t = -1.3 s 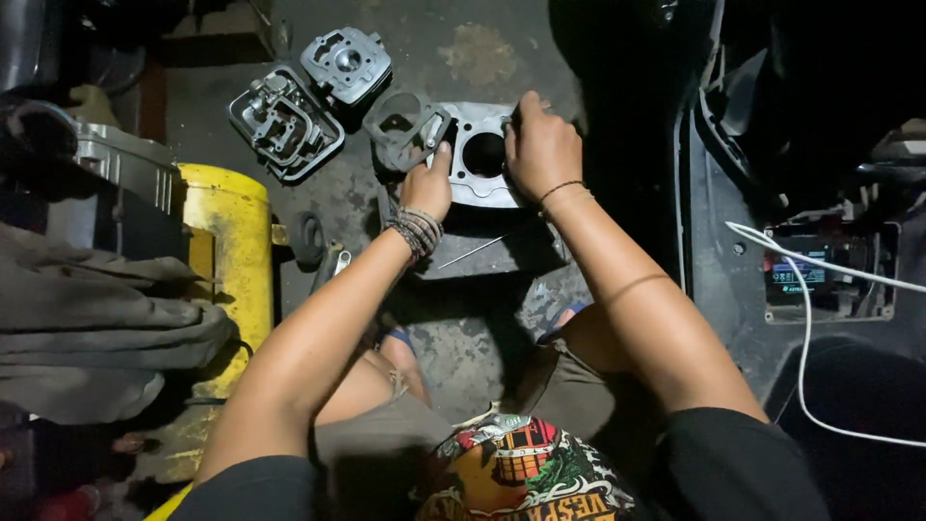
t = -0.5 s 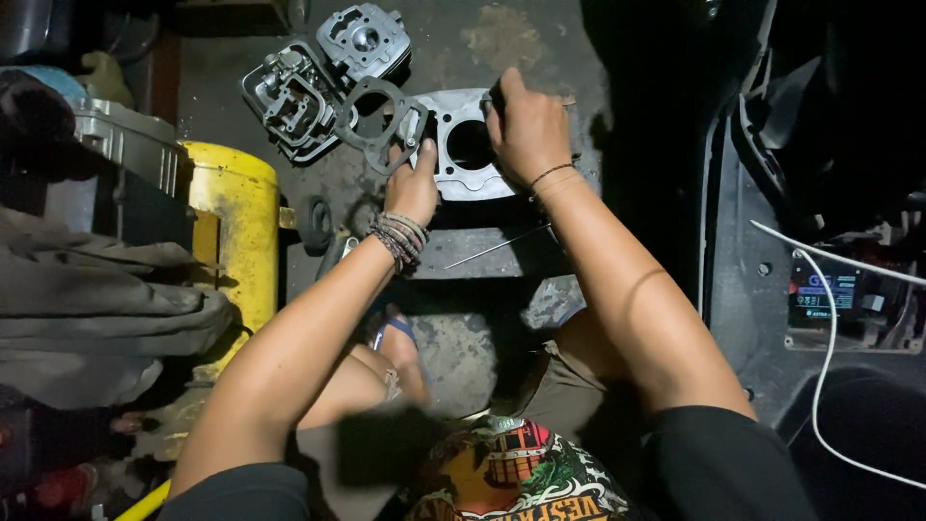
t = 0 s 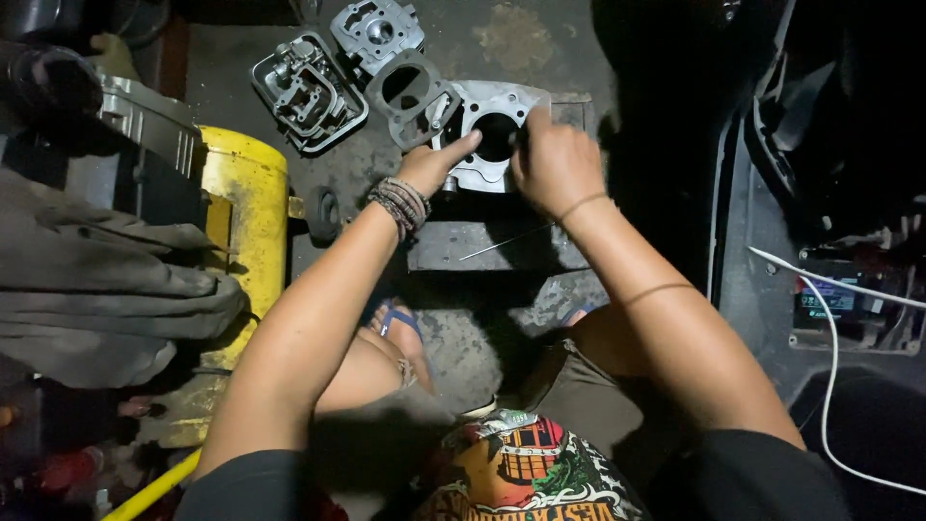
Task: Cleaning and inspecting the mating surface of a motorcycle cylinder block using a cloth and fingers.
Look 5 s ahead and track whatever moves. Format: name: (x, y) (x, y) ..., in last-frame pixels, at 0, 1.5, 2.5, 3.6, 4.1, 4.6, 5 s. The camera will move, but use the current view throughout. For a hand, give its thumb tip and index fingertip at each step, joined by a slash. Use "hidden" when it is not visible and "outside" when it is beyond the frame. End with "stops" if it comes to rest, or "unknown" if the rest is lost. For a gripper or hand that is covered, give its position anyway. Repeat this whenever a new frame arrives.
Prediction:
small grey cloth: (519, 139) (535, 131) (534, 125) hidden hidden hidden (535, 96)
left hand: (492, 139)/(446, 153) (482, 142)/(465, 181) (504, 145)/(457, 162) (484, 145)/(465, 187) (484, 142)/(468, 170) (488, 140)/(470, 174) (489, 143)/(481, 166)
right hand: (523, 153)/(539, 135) (536, 136)/(554, 114) (553, 126)/(549, 105) (550, 153)/(561, 115) (541, 151)/(557, 121) (563, 109)/(568, 79) (537, 95)/(558, 87)

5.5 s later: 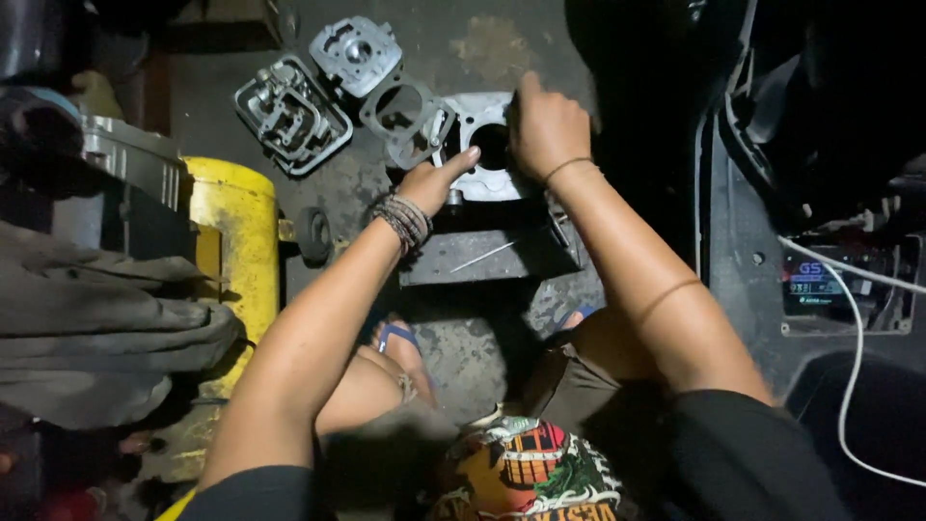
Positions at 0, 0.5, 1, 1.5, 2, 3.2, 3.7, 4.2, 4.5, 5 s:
small grey cloth: (514, 110) (590, 112) (525, 163) (533, 156) (588, 112) (510, 167) (519, 158) (510, 124) (509, 135) hidden
left hand: (472, 153)/(457, 192) (474, 155)/(463, 184) (491, 149)/(443, 169) (486, 155)/(443, 172) (465, 152)/(456, 191) (492, 145)/(447, 171) (488, 150)/(446, 173) (472, 156)/(458, 203) (472, 156)/(461, 199) (477, 152)/(448, 202)
right hand: (524, 115)/(535, 92) (595, 96)/(601, 91) (536, 165)/(536, 151) (547, 143)/(538, 139) (586, 118)/(600, 108) (528, 153)/(524, 152) (536, 145)/(530, 143) (514, 119)/(522, 112) (516, 132)/(521, 122) (519, 137)/(522, 111)

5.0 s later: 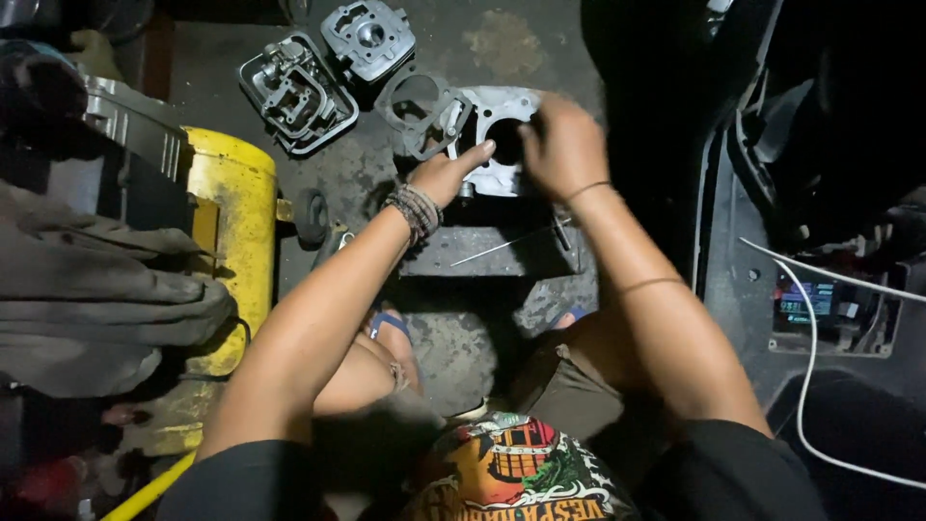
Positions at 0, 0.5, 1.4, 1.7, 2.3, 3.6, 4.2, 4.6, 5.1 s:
left hand: (487, 146)/(453, 194) (486, 148)/(470, 187) (486, 145)/(474, 171) (484, 146)/(471, 173) (481, 146)/(475, 168) (482, 147)/(470, 164) (484, 147)/(469, 181) (486, 149)/(467, 180) (482, 146)/(471, 171)
right hand: (529, 134)/(535, 108) (534, 124)/(551, 116) (528, 137)/(540, 129) (548, 136)/(534, 134) (539, 149)/(537, 133) (550, 125)/(538, 125) (543, 111)/(538, 122) (535, 111)/(541, 123) (521, 103)/(547, 132)

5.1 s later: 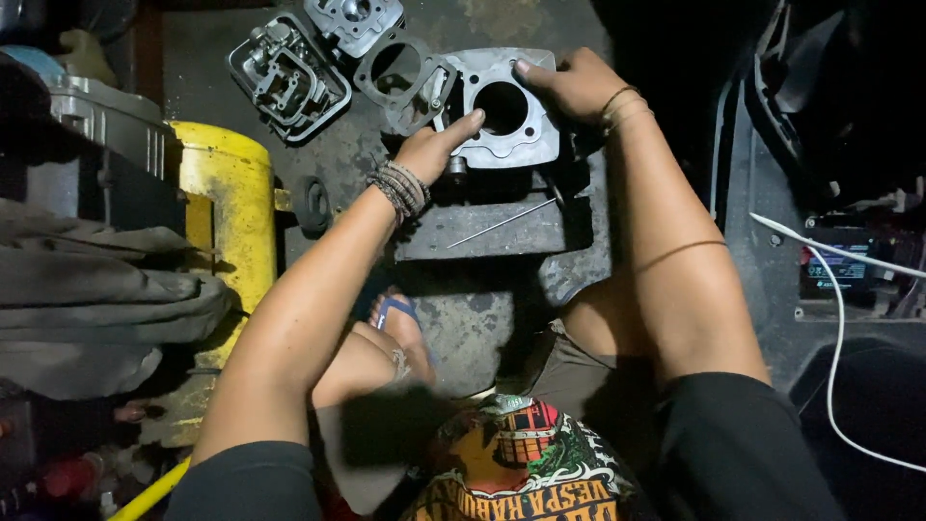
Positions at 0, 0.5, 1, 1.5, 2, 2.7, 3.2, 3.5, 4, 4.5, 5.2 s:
small grey cloth: hidden hidden hidden hidden hidden hidden hidden hidden (592, 87) (537, 135) (542, 78)
left hand: (478, 117)/(471, 145) (481, 114)/(471, 137) (482, 119)/(468, 142) (483, 118)/(476, 138) (485, 115)/(467, 142) (486, 116)/(466, 143) (486, 119)/(466, 144) (485, 120)/(475, 147) (482, 118)/(475, 148) (505, 116)/(458, 141) (483, 121)/(464, 158)
right hand: (521, 68)/(551, 98) (514, 63)/(549, 95) (512, 74)/(546, 109) (526, 96)/(534, 91) (538, 96)/(540, 91) (520, 131)/(533, 100) (530, 137)/(544, 101) (543, 139)/(541, 98) (601, 105)/(601, 72) (536, 143)/(528, 121) (543, 84)/(554, 62)

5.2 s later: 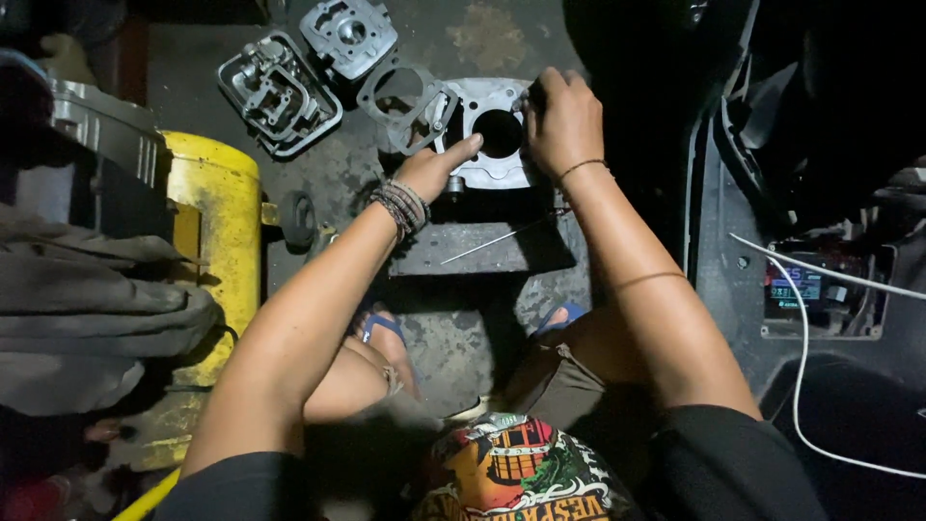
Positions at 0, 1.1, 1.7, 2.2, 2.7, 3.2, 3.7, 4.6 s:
small grey cloth: (531, 101) (524, 167) (585, 128) (539, 147) (543, 127) (538, 133) (539, 139) (535, 149)
left hand: (475, 141)/(455, 176) (499, 143)/(454, 159) (481, 142)/(468, 167) (483, 146)/(472, 170) (482, 148)/(478, 170) (480, 144)/(471, 168) (505, 145)/(459, 163) (499, 145)/(458, 162)
right hand: (532, 107)/(543, 88) (533, 186)/(534, 153) (603, 122)/(603, 108) (524, 155)/(556, 159) (550, 138)/(550, 106) (545, 143)/(552, 115) (554, 134)/(549, 121) (548, 151)/(546, 145)

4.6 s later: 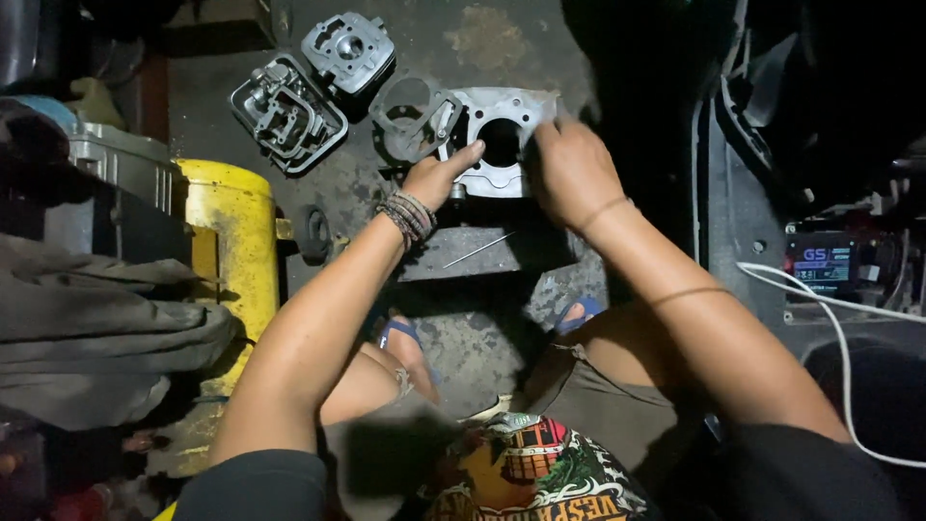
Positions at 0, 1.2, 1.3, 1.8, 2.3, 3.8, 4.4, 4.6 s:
small grey cloth: (531, 151) (528, 150) (530, 115) (532, 121) (540, 115) (552, 98) (479, 158) (513, 150)
silver cylinder block: (498, 143) (502, 135) (505, 136) (500, 139) (508, 139) (508, 125) (504, 128) (500, 129)
left hand: (493, 149)/(458, 169) (507, 138)/(463, 161) (487, 144)/(481, 163) (482, 146)/(471, 168) (491, 145)/(472, 178) (452, 141)/(442, 165) (464, 126)/(448, 159) (464, 125)/(449, 161)
right hand: (544, 152)/(543, 145) (537, 161)/(541, 140) (544, 119)/(545, 99) (539, 131)/(540, 102) (561, 135)/(553, 95) (559, 114)/(564, 90) (482, 159)/(486, 149) (527, 162)/(533, 147)

